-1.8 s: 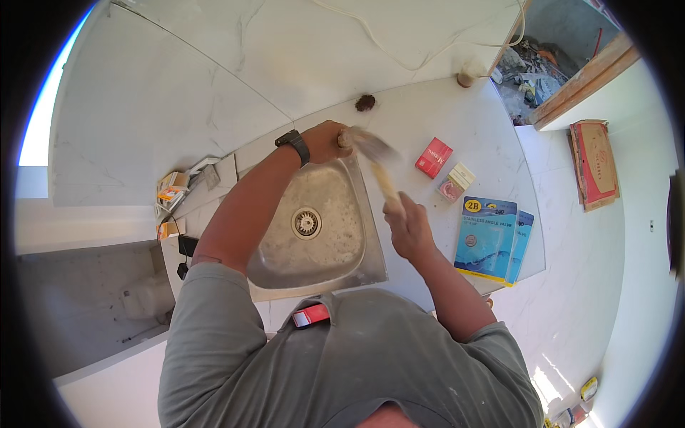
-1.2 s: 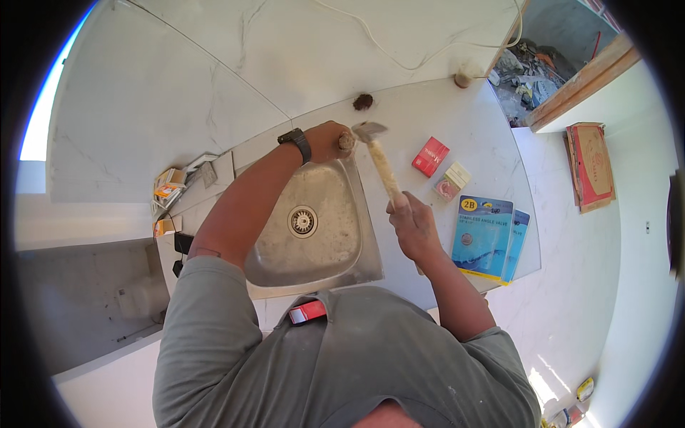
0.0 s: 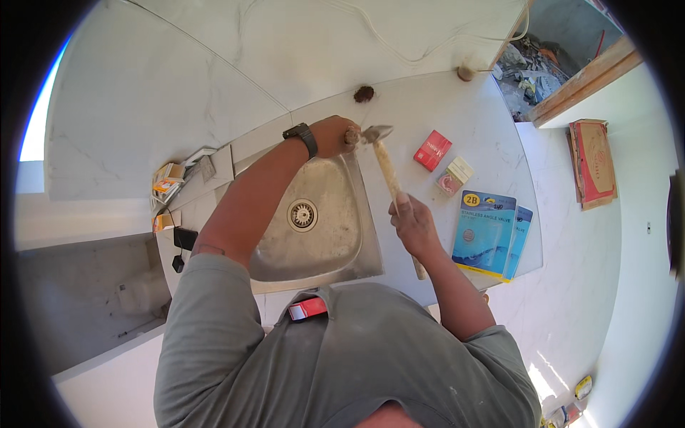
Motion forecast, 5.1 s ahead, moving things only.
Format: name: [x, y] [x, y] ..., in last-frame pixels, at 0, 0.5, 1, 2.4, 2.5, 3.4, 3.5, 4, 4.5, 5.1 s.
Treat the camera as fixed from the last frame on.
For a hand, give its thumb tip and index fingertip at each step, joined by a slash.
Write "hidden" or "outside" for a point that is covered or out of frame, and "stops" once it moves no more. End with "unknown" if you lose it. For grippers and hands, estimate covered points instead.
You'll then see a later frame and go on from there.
wooden-handled hammer: [391, 180] [406, 164] [418, 190] [379, 213] [374, 210] [413, 197] [417, 197] [440, 190] [418, 183] [393, 214]
screwdriver with worn orange and black handle: [351, 137] [351, 135] [334, 120] [322, 167] [326, 168] [367, 160] [367, 160] [362, 146] [337, 159] [330, 164]
left hand: [352, 148]/[346, 142] [351, 149]/[347, 143] [346, 137]/[341, 131] [329, 173]/[329, 159] [331, 168]/[329, 160] [361, 164]/[364, 153] [361, 162]/[364, 152] [359, 151]/[358, 143] [339, 164]/[343, 155] [333, 166]/[336, 158]
right hand: [401, 192]/[396, 216] [413, 191]/[401, 211] [425, 203]/[417, 226] [386, 224]/[402, 218] [381, 221]/[398, 214] [417, 208]/[425, 229] [422, 210]/[423, 231] [431, 205]/[412, 226] [426, 200]/[413, 226] [400, 229]/[403, 248]

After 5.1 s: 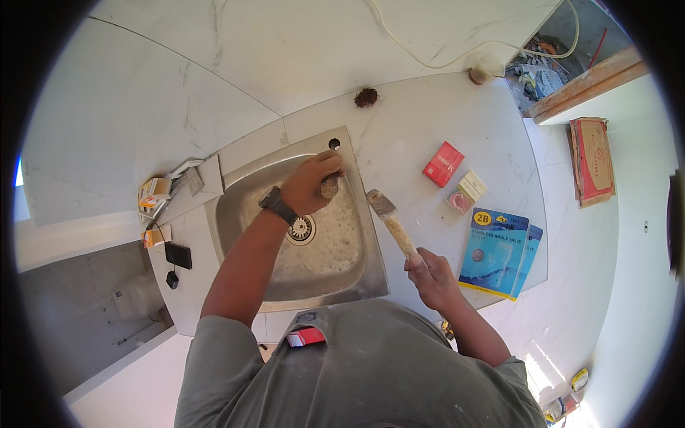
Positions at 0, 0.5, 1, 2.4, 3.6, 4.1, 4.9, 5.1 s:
wooden-handled hammer: [400, 235] [385, 218] [400, 208] [392, 227] [394, 205] [425, 211] [445, 210] [389, 202]
screwdriver with worn orange and black handle: [331, 181] [358, 154] [354, 148] [348, 167] [355, 155] stops
left hand: [334, 182]/[337, 174] [352, 164]/[354, 156] [350, 156]/[351, 148] [345, 170]/[350, 161] [349, 161]/[351, 155] [349, 159]/[350, 152] [350, 157]/[345, 153] [344, 155]/[344, 150]
right hand: [409, 254]/[410, 270] [393, 232]/[387, 251] [407, 219]/[398, 242] [412, 259]/[410, 267] [411, 236]/[411, 256] [413, 236]/[405, 249] [431, 249]/[416, 254] [407, 231]/[411, 248]

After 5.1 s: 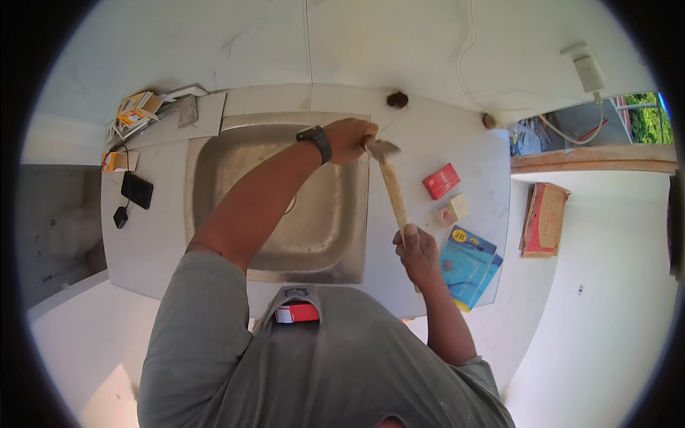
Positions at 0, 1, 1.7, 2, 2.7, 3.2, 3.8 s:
wooden-handled hammer: [396, 197] [412, 225] [422, 221] [423, 221] [423, 220] [401, 85] [412, 35]
screwdriver with worn orange and black handle: [368, 142] [341, 109] [310, 115] [309, 117] [337, 104] [348, 104] [350, 105]
left hand: [359, 141]/[362, 136] [342, 118]/[340, 94] [313, 124]/[303, 102] [315, 122]/[308, 102] [342, 115]/[347, 104] [355, 120]/[357, 114] [355, 121]/[358, 117]
right hand: [410, 226]/[399, 244] [416, 239]/[400, 262] [421, 241]/[408, 258] [410, 247]/[411, 250] [411, 234]/[413, 243] [417, 111]/[432, 101] [422, 88]/[441, 87]

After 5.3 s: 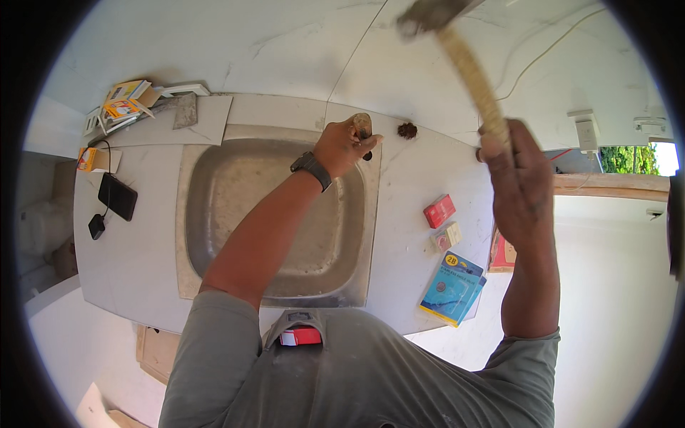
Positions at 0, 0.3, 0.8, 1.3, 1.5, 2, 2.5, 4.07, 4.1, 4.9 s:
wooden-handled hammer: [476, 86] [423, 141] [431, 156] [443, 154] [472, 152] [461, 160] [490, 117] [437, 157] [436, 157] [401, 159]
screwdriver with worn orange and black handle: [362, 128] [360, 127] [369, 131] [374, 133] [373, 143] [369, 131] [373, 135] [350, 152] stops
left hand: [380, 139]/[362, 141] [380, 138]/[361, 140] [387, 143]/[371, 138] [387, 149]/[372, 145] [385, 156]/[373, 149] [379, 147]/[372, 141] [383, 151]/[374, 141] [365, 157]/[361, 148] [364, 159]/[360, 149] [367, 152]/[362, 145]
right hand: [484, 139]/[490, 141] [437, 168]/[453, 170] [442, 184]/[459, 186] [453, 187]/[466, 189] [477, 190]/[484, 203] [470, 192]/[476, 205] [495, 166]/[495, 165] [455, 193]/[461, 194] [453, 194]/[459, 194] [426, 187]/[441, 177]

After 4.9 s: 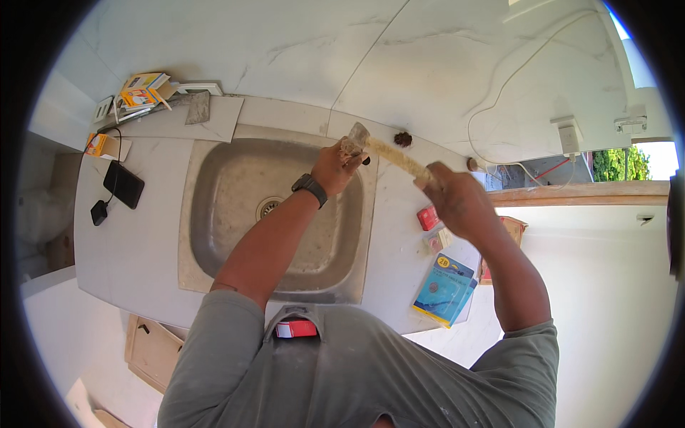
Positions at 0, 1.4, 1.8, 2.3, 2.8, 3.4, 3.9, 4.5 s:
wooden-handled hammer: [398, 159] [412, 112] [419, 114] [428, 166] [392, 173] [415, 143] [427, 148] [437, 216]
right hand: [420, 184]/[434, 177] [430, 160]/[447, 157] [436, 165]/[451, 160] [416, 178]/[433, 179] [398, 189]/[418, 183] [431, 168]/[446, 187] [449, 179]/[453, 191] [446, 230]/[436, 247]

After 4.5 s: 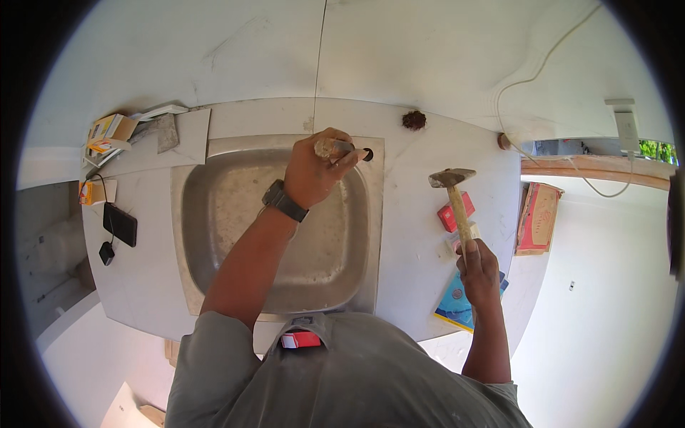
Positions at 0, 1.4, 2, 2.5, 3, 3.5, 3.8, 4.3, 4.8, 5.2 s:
wooden-handled hammer: [461, 219] [471, 188] [453, 191] [435, 199] [439, 195] [460, 157] outside outside outside hidden
screwdriver with worn orange and black handle: [337, 150] [364, 128] [326, 135] [330, 116] [334, 118] [341, 116] [345, 111] [348, 111] [350, 114] [356, 116]
left hand: [360, 157]/[352, 149] [379, 148]/[368, 149] [354, 150]/[351, 146] [366, 134]/[354, 131] [367, 122]/[360, 127] [371, 116]/[361, 128] [374, 111]/[364, 127] [376, 110]/[366, 125] [377, 114]/[366, 128] [383, 116]/[371, 130]
right hand: [470, 239]/[459, 257] [467, 212]/[470, 231] [457, 210]/[450, 225] [440, 213]/[433, 227] [445, 212]/[438, 225] [459, 187]/[468, 192] [466, 54]/[484, 59] [499, 27]/[490, 26] [471, 42]/[466, 34] [506, 46]/[497, 37]

